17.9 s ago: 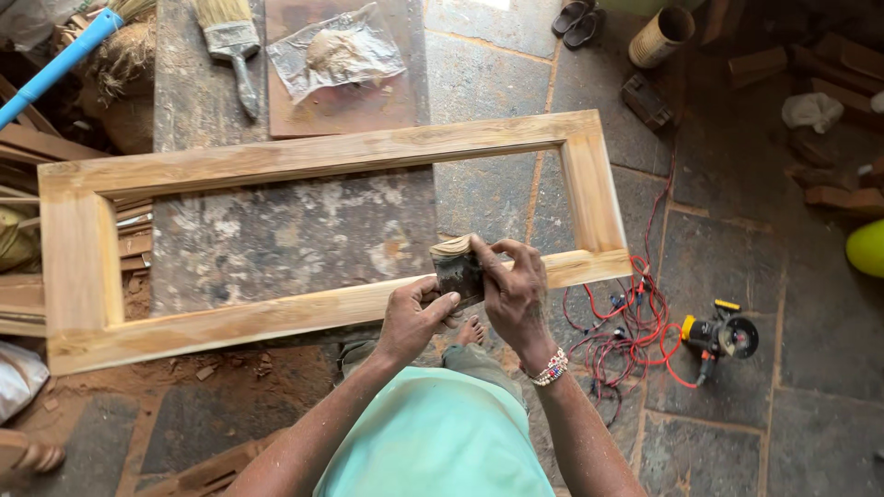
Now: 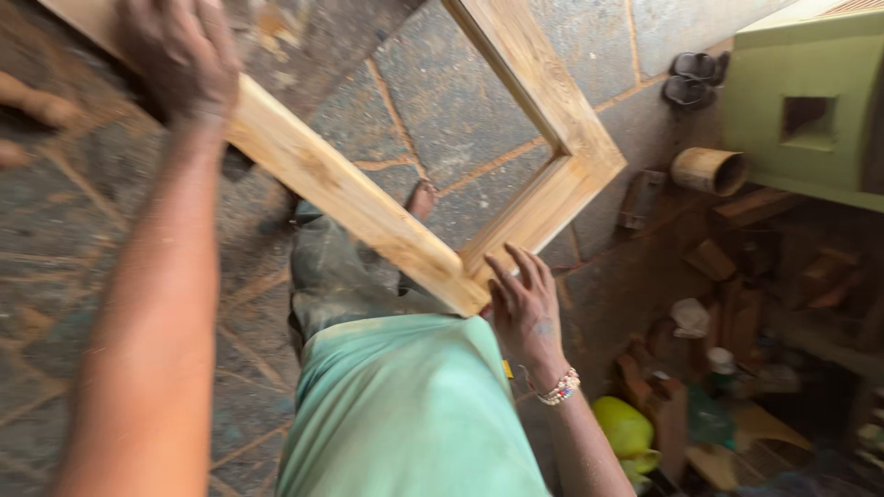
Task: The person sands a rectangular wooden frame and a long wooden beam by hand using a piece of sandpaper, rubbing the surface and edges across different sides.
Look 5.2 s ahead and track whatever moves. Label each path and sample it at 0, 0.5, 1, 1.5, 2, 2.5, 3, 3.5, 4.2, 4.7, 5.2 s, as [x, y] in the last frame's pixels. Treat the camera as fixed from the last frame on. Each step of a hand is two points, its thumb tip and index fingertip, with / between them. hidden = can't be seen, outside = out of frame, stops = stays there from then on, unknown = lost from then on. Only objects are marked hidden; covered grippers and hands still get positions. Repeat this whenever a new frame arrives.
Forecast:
rectangular wooden frame: [283, 145] outside [240, 98] stops
dark scraper blade with wood putty: [256, 34] outside [312, 94] [290, 41] outside outside outside outside outside outside [331, 108]
left hand: [199, 0]/outside outside/[220, 8] [288, 102]/[302, 116] [260, 52]/[270, 72] outside outside outside outside outside outside [319, 98]/[312, 115]
right hand: [493, 287]/[488, 257] [471, 258]/[480, 229] [392, 208]/[400, 170] [285, 93]/[304, 75] outside outside [387, 222]/[413, 200] [400, 246]/[421, 217] [412, 231]/[411, 206] [417, 206]/[429, 176] [366, 137]/[379, 87]

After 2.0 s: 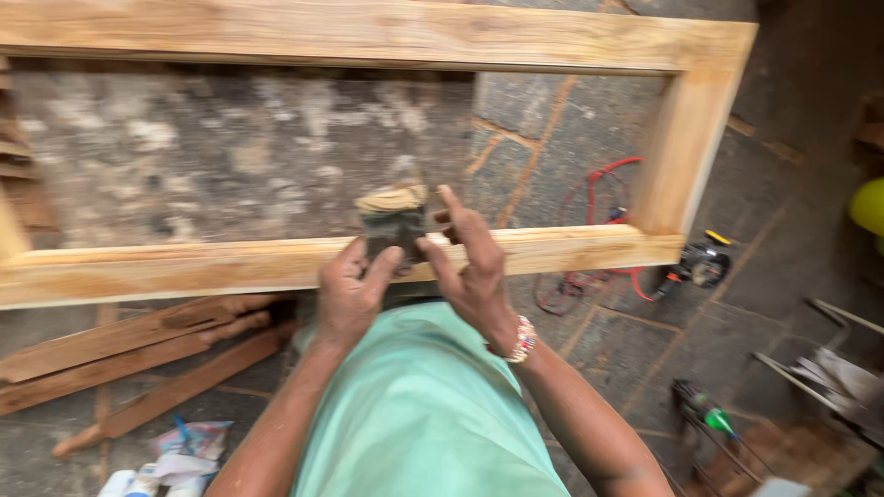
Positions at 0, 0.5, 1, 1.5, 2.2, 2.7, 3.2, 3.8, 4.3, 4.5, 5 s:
dark scraper blade with wood putty: [394, 225] [342, 230] [325, 193] [292, 211] [294, 209] [362, 206] [490, 229] [408, 203] stops
left hand: [396, 253]/[400, 242] [337, 255]/[340, 244] [335, 212]/[329, 219] [308, 231]/[289, 231] [307, 226]/[284, 220] [378, 225]/[368, 222] [483, 237]/[482, 243] [413, 219]/[405, 232] stops
right hand: [420, 243]/[442, 188] [366, 249]/[358, 204] [580, 265]/[587, 230] [596, 263]/[594, 222] [599, 246]/[580, 221] [593, 232]/[584, 197] [530, 234]/[514, 194] [604, 250]/[595, 217] [600, 235]/[587, 211] [590, 236]/[576, 216] [590, 246]/[586, 221]

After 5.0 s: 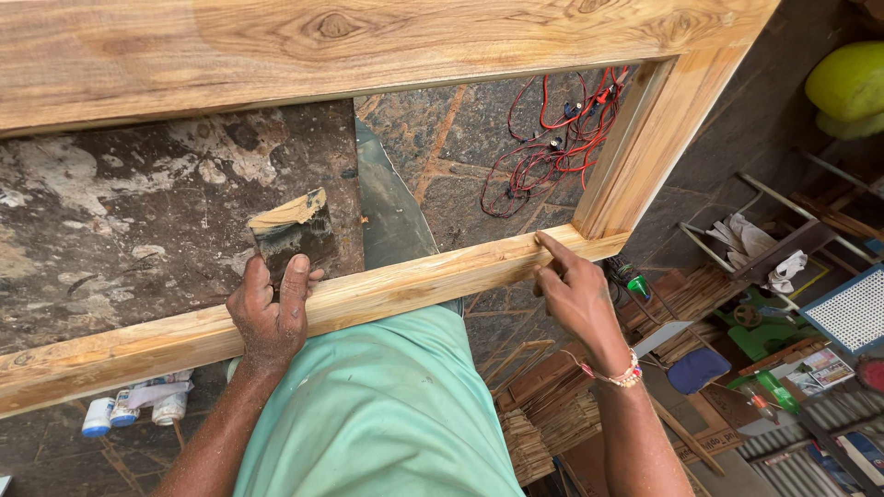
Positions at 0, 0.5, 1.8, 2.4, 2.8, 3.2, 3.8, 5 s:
rectangular wooden frame: [338, 302] [338, 302] [177, 227] outside outside outside [234, 383] [116, 473]
dark scraper blade with wood putty: [294, 236] [296, 237] [376, 301] [343, 308] [332, 316] [447, 272] hidden hidden
left hand: [300, 258]/[294, 270] [302, 259]/[297, 270] outside unknown
right hand: [539, 271]/[539, 231] [509, 273]/[505, 223] [379, 334]/[444, 288] [349, 338]/[406, 296] [363, 323]/[411, 276] [474, 264]/[540, 198] [509, 210]/[529, 167] [547, 184]/[560, 186]

